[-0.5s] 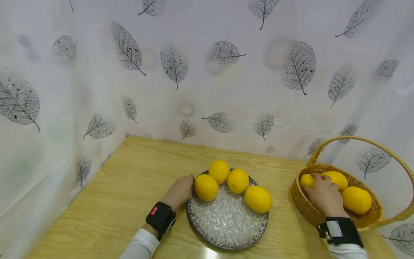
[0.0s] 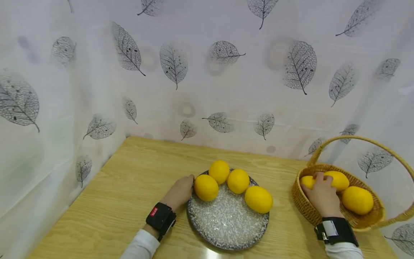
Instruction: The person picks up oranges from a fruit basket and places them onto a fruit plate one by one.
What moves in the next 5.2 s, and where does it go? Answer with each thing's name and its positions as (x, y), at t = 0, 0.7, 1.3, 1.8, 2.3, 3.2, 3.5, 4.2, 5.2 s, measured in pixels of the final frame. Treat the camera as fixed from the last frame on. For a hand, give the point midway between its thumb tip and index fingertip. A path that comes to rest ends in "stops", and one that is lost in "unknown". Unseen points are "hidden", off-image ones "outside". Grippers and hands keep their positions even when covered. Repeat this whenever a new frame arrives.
yellow-orange citrus fruit: (312, 185) (312, 185) (313, 186) (314, 185) (315, 182) (311, 180) (303, 180) (268, 184) (214, 205)
right hand: (310, 181) (306, 180) (307, 182) (308, 181) (309, 178) (304, 177) (296, 177) (259, 183) (204, 207)

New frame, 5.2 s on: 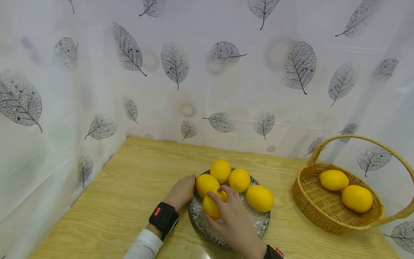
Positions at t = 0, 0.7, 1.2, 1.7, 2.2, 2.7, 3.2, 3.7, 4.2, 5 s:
yellow-orange citrus fruit: (216, 204) (212, 213) stops
right hand: (206, 206) (202, 215) (202, 214) (203, 214) (203, 214) (205, 210) (219, 198) (260, 172) (294, 165) (324, 166)

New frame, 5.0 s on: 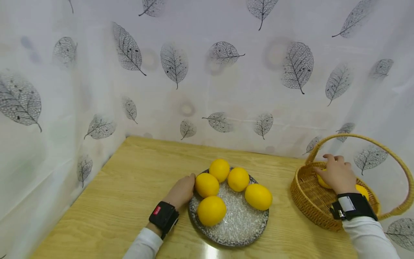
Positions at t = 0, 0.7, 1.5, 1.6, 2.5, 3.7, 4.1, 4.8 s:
yellow-orange citrus fruit: (330, 178) (330, 179) (329, 178) (328, 179) (322, 182) (316, 175) (315, 174) (310, 173)
right hand: (321, 164) (324, 173) (323, 174) (321, 174) (316, 176) (312, 170) (311, 170) (306, 171)

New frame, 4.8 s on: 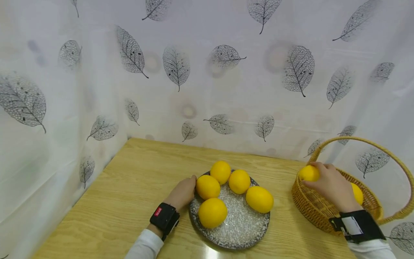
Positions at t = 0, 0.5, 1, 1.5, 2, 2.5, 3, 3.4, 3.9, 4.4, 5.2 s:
yellow-orange citrus fruit: (311, 176) (304, 177) (292, 176) (273, 179) (247, 186) (236, 190) (233, 192) stops
right hand: (307, 173) (299, 175) (288, 175) (268, 177) (244, 185) (231, 191) (228, 194) stops

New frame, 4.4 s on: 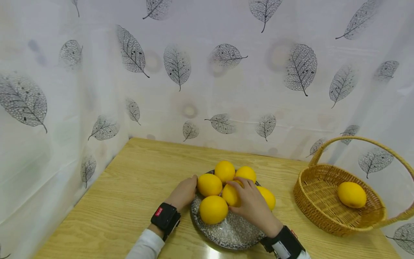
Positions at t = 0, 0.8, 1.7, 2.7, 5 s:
yellow-orange citrus fruit: (352, 195) (352, 195) (352, 195) (352, 195) (335, 191)
right hand: (228, 195) (229, 196) (251, 182) (308, 171) (331, 187)

